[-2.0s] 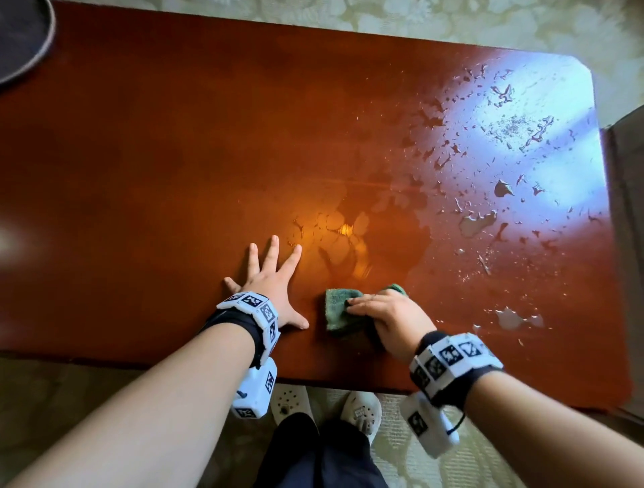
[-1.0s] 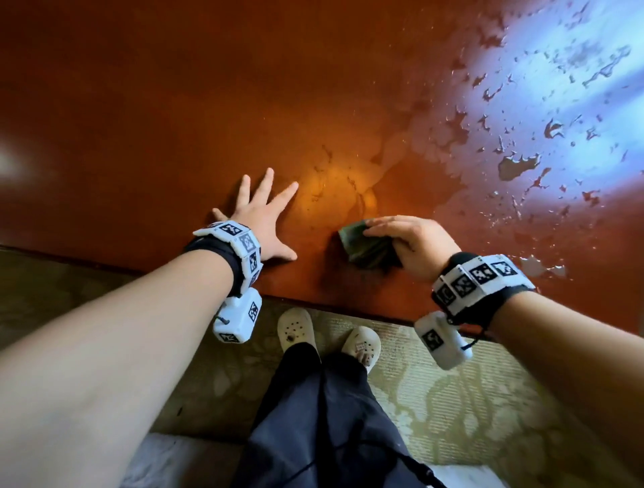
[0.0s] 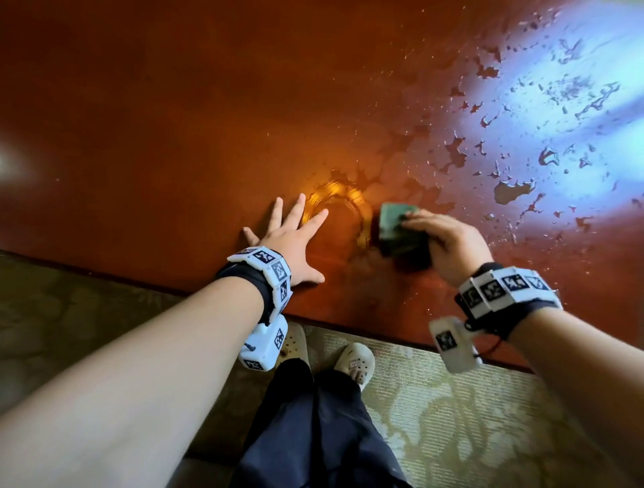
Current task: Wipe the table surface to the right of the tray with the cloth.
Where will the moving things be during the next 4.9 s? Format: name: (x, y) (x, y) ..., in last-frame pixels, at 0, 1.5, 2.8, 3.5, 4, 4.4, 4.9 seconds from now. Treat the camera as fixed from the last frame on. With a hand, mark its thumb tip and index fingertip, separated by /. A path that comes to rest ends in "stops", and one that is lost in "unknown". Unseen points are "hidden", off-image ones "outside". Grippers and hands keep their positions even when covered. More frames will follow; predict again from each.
green cloth: (404, 234) (374, 321) (460, 126) (509, 47) (483, 30) (575, 4) (614, 37)
left hand: (322, 278)/(326, 211) (310, 280)/(311, 223) (397, 160)/(404, 111) (467, 87)/(463, 32) (473, 80)/(443, 5) (488, 79)/(468, 10) (506, 87)/(491, 21)
right hand: (437, 239)/(406, 225) (381, 336)/(357, 344) (470, 137)/(435, 124) (521, 73)/(491, 40) (490, 50)/(455, 30) (577, 37)/outside (614, 66)/(599, 26)

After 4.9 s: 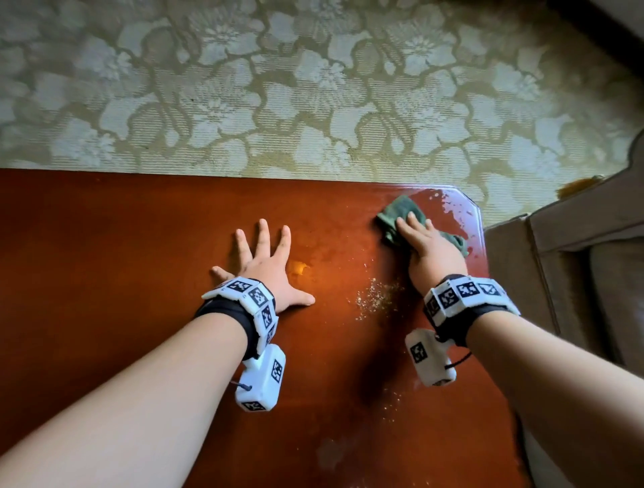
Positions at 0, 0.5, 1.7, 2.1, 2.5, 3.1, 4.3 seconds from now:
green cloth: (415, 226) (403, 259) (460, 212) (398, 236) (408, 263) (364, 331) (361, 388)
left hand: (314, 303)/(286, 229) (297, 306)/(282, 247) (332, 310)/(314, 238) (332, 311)/(315, 237) (320, 328)/(313, 249) (307, 354)/(299, 274) (294, 369)/(282, 291)
right hand: (425, 257)/(399, 215) (433, 253)/(400, 244) (462, 236)/(467, 204) (398, 254)/(379, 228) (429, 264)/(407, 246) (371, 360)/(344, 331) (379, 391)/(348, 397)

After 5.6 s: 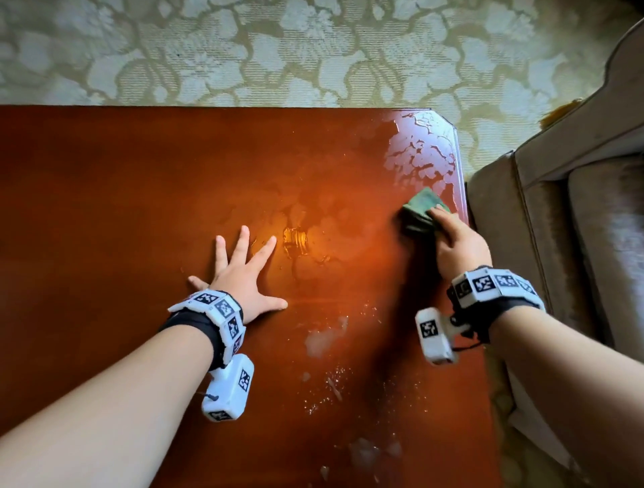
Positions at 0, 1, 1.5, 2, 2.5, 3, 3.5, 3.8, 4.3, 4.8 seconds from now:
green cloth: (427, 215) (387, 247) (303, 354) (432, 265) (356, 362) (432, 330) (309, 382) (389, 331) (275, 418) (299, 313)
left hand: (287, 305)/(274, 238) (231, 359)/(226, 279) (237, 365)/(231, 283) (282, 362)/(276, 284) (283, 364)/(277, 285) (284, 362)/(277, 293) (257, 397)/(274, 324) (215, 428)/(217, 339) (213, 429)/(217, 343) (223, 456)/(197, 359)
right hand: (438, 235)/(428, 210) (390, 267)/(381, 236) (323, 366)/(289, 374) (448, 295)/(426, 259) (378, 391)/(340, 359) (422, 365)/(427, 319) (330, 403)/(298, 375) (399, 363)/(389, 320) (299, 441)/(257, 421) (324, 335)/(301, 299)

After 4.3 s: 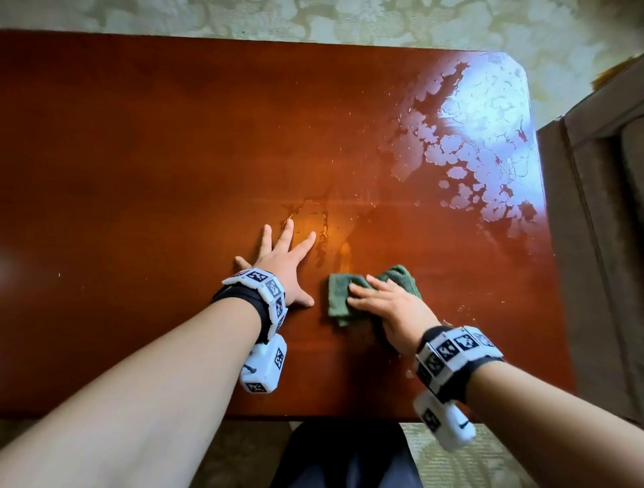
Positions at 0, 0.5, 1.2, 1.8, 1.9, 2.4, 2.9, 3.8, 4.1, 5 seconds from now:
green cloth: (368, 296) (391, 207) (420, 322) (460, 271) (433, 307) (510, 260) (478, 361) (522, 372) (445, 365) (338, 377)
left hand: (311, 306)/(314, 235) (319, 329)/(297, 247) (339, 350)/(333, 266) (365, 342)/(362, 264) (364, 342)/(363, 264) (391, 349)/(392, 274) (391, 349)/(391, 274) (378, 373)/(366, 304) (374, 378)/(367, 311) (310, 361)/(304, 316)
right hand: (392, 314)/(350, 300) (415, 225)/(392, 197) (426, 330)/(407, 332) (460, 303)/(440, 268) (449, 336)/(412, 315) (544, 276)/(511, 256) (500, 397)/(459, 364) (506, 404)/(510, 362) (427, 393)/(437, 355) (326, 422)/(315, 365)

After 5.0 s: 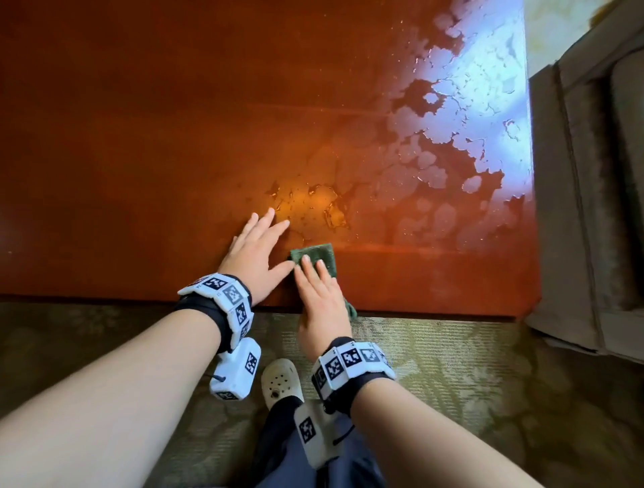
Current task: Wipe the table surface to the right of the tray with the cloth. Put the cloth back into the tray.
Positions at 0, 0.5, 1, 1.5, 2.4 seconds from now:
green cloth: (319, 272) (206, 291) outside outside outside
left hand: (292, 256)/(288, 216) (144, 217)/(146, 197) outside outside outside
right hand: (306, 313)/(296, 259) (208, 292)/(180, 264) outside outside outside

